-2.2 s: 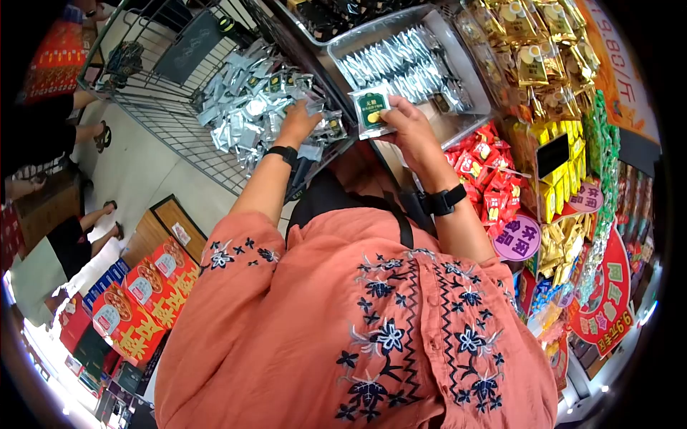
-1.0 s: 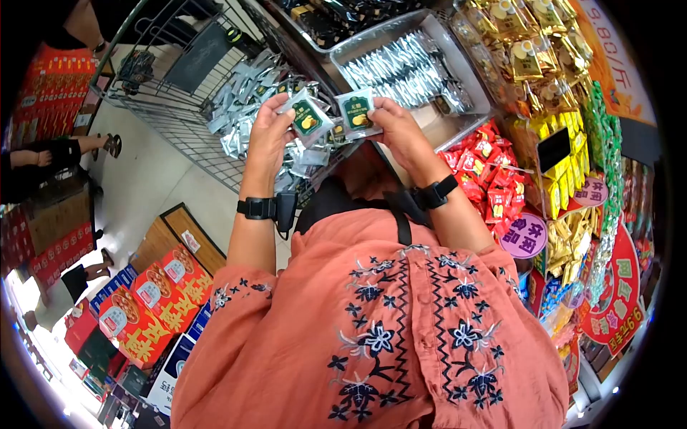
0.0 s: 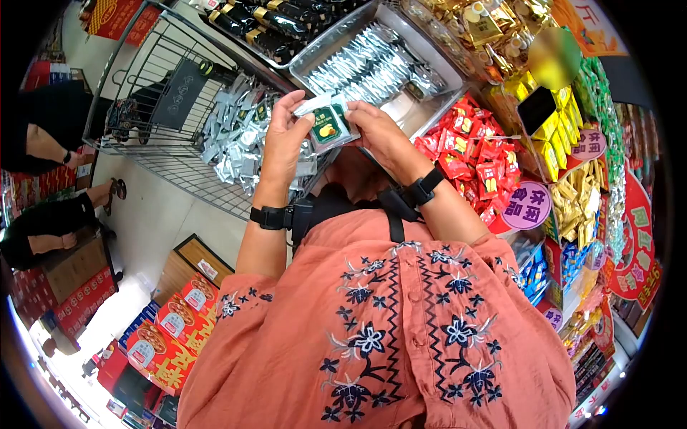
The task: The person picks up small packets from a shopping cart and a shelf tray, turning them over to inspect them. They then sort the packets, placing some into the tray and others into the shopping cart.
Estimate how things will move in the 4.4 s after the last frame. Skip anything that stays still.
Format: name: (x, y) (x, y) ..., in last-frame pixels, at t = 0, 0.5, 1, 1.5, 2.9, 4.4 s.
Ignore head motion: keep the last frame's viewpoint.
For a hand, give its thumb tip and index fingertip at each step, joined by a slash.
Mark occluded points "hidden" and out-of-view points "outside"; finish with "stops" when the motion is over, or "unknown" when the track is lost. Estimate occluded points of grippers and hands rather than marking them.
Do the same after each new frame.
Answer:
green and silver snack packet: (325, 123) (348, 116) (390, 96) (423, 86) hidden hidden
left hand: (312, 117)/(304, 95) (340, 106)/(324, 84) (386, 100)/(380, 92) (423, 93)/(430, 82) (416, 88)/(422, 81) (275, 141)/(262, 140)
right hand: (347, 111)/(339, 110) (356, 113)/(353, 109) (400, 103)/(392, 96) (413, 123)/(407, 119) (418, 110)/(415, 107) (324, 134)/(320, 137)

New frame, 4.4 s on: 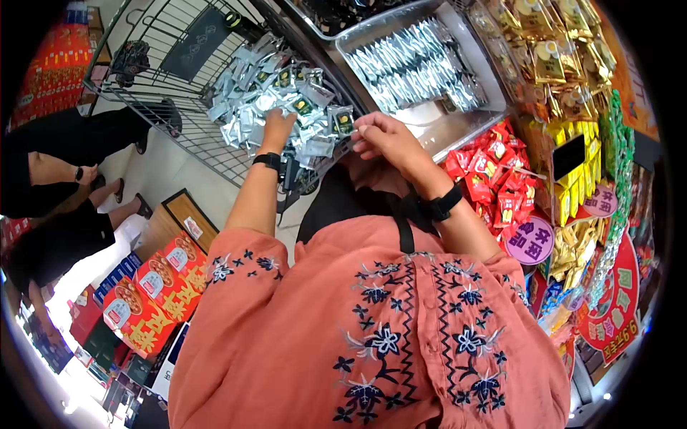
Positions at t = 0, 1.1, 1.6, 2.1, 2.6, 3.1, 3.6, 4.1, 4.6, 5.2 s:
green and silver snack packet: (297, 107) (295, 96) (333, 107) (370, 110) (375, 110) (357, 116) (364, 130) (388, 123) (414, 113) hidden
green and silver snack packet: hidden hidden hidden hidden hidden (292, 103) (298, 111) (326, 107) (382, 102) (425, 114)
left hand: (294, 113)/(280, 109) (278, 111)/(278, 105) (329, 130)/(333, 121) (314, 88)/(312, 94) (309, 94)/(309, 99) (277, 104)/(276, 93) (281, 112)/(275, 97) (308, 102)/(302, 87) (376, 87)/(374, 66) (427, 111)/(413, 94)
right hand: (363, 126)/(355, 126) (333, 104)/(328, 98) (346, 101)/(342, 92) (384, 97)/(378, 92) (392, 97)/(384, 93) (375, 103)/(365, 99) (381, 116)/(372, 109) (410, 110)/(407, 110) (437, 102)/(432, 106) (441, 113)/(437, 103)

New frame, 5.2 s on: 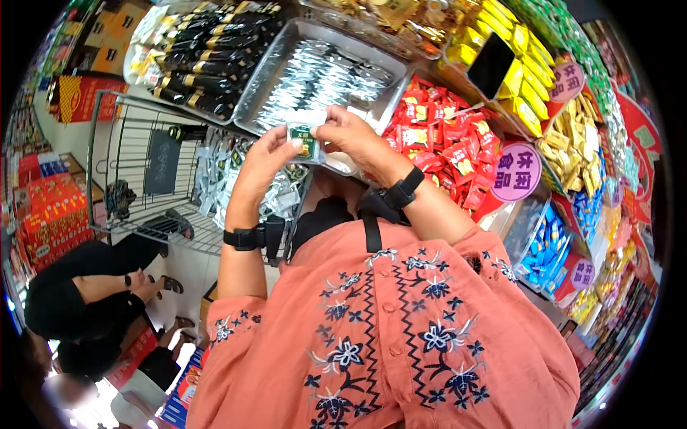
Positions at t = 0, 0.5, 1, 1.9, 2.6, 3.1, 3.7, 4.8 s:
green and silver snack packet: (305, 139) (341, 80) (359, 118) (344, 116) (343, 116) (342, 111) (351, 96) hidden
left hand: (298, 139)/(294, 129) (346, 87)/(339, 70) (343, 129)/(348, 113) (343, 130)/(343, 112) (331, 127)/(342, 107) (331, 112)/(338, 101) (341, 100)/(348, 97) (336, 101)/(338, 88)
right hand: (313, 131)/(311, 123) (394, 102)/(390, 97) (378, 123)/(374, 117) (354, 121)/(355, 110) (356, 122)/(357, 112) (350, 127)/(352, 112) (358, 117)/(358, 102) (359, 100)/(362, 94)

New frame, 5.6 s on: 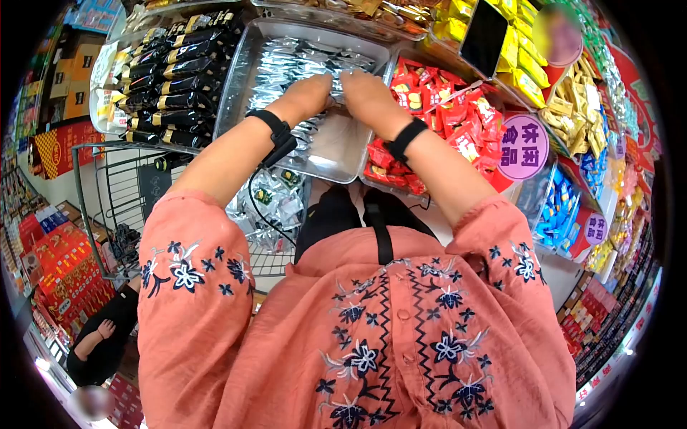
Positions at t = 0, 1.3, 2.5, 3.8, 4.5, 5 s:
green and silver snack packet: hidden hidden hidden (258, 196) (229, 217) (245, 210)
left hand: (330, 98)/(326, 86) (349, 106)/(346, 89) (249, 204)/(250, 197) (267, 197)/(256, 206) (234, 225)/(236, 218) (234, 226)/(239, 215)
right hand: (348, 92)/(346, 82) (385, 94)/(383, 86) (340, 99)/(340, 97) (278, 183)/(280, 185) (257, 210)/(258, 199) (252, 202)/(254, 203)

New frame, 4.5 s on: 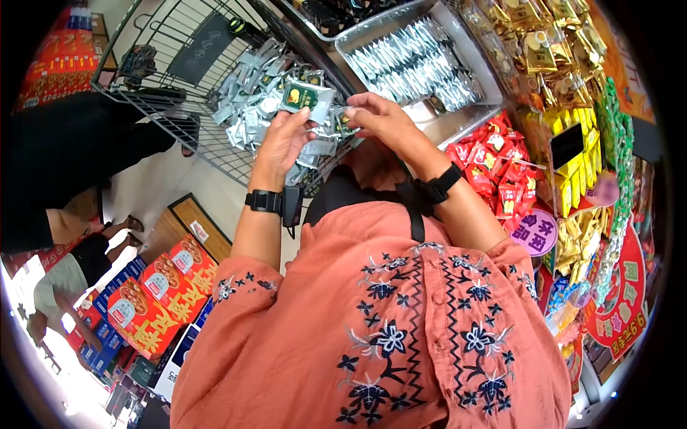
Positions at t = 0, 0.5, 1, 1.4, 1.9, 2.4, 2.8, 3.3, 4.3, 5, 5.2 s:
green and silver snack packet: (305, 100) (340, 102) (381, 90) (396, 98) (398, 102) (389, 95) (385, 97) (390, 99) (391, 102) hidden hidden
green and silver snack packet: hidden hidden (349, 120) (341, 112) (345, 119) (309, 98) (349, 97) (359, 101) (371, 103) (370, 108) (367, 102)
left hand: (306, 109)/(306, 107) (319, 106)/(324, 104) (320, 93)/(321, 93) (346, 117)/(336, 126) (345, 115)/(340, 119) (290, 106)/(291, 104) (331, 104)/(335, 98) (340, 109)/(344, 101) (352, 110)/(351, 107) (356, 113)/(354, 102) (353, 103)/(352, 93)
right hand: (352, 112)/(349, 107) (358, 101)/(352, 104) (393, 88)/(388, 85) (411, 91)/(405, 87) (414, 96)/(407, 92) (405, 95)/(398, 90) (403, 98)/(394, 90) (402, 99)/(392, 93) (398, 99)/(388, 96) (385, 108)/(381, 102) (381, 107)/(378, 96)

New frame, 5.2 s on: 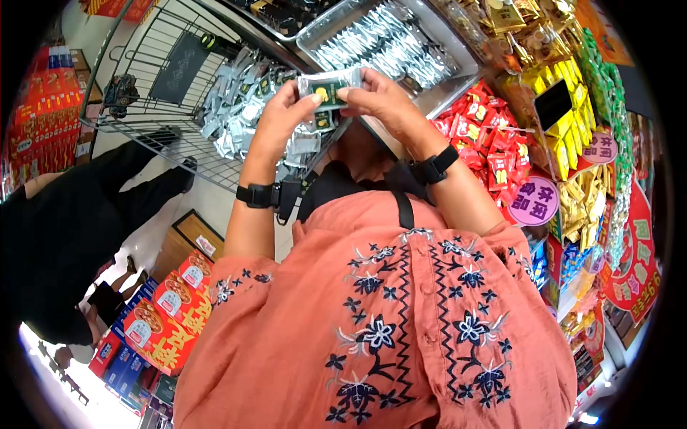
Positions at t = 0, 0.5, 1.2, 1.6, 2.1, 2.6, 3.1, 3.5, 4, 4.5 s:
green and silver snack packet: (328, 91) (350, 85) (359, 85) (354, 85) (362, 84) (372, 80) (388, 80) hidden hidden hidden
green and silver snack packet: hidden hidden (302, 122) (284, 104) (292, 100) (333, 90) (355, 86) (368, 84) (375, 87) (386, 99)
left hand: (317, 95)/(316, 86) (304, 141)/(304, 130) (296, 131)/(295, 122) (285, 110)/(283, 99) (280, 101)/(278, 90) (312, 93)/(310, 86) (335, 91)/(329, 89) (343, 86)/(338, 91) (355, 90)/(345, 97) (374, 96)/(377, 59)
right hand: (344, 94)/(342, 84) (365, 82)/(366, 78) (372, 80)/(371, 77) (368, 80)/(368, 78) (377, 81)/(376, 74) (383, 80)/(383, 73) (387, 84)/(381, 70) (399, 79)/(390, 71) (391, 88)/(388, 73) (389, 107)/(391, 83)

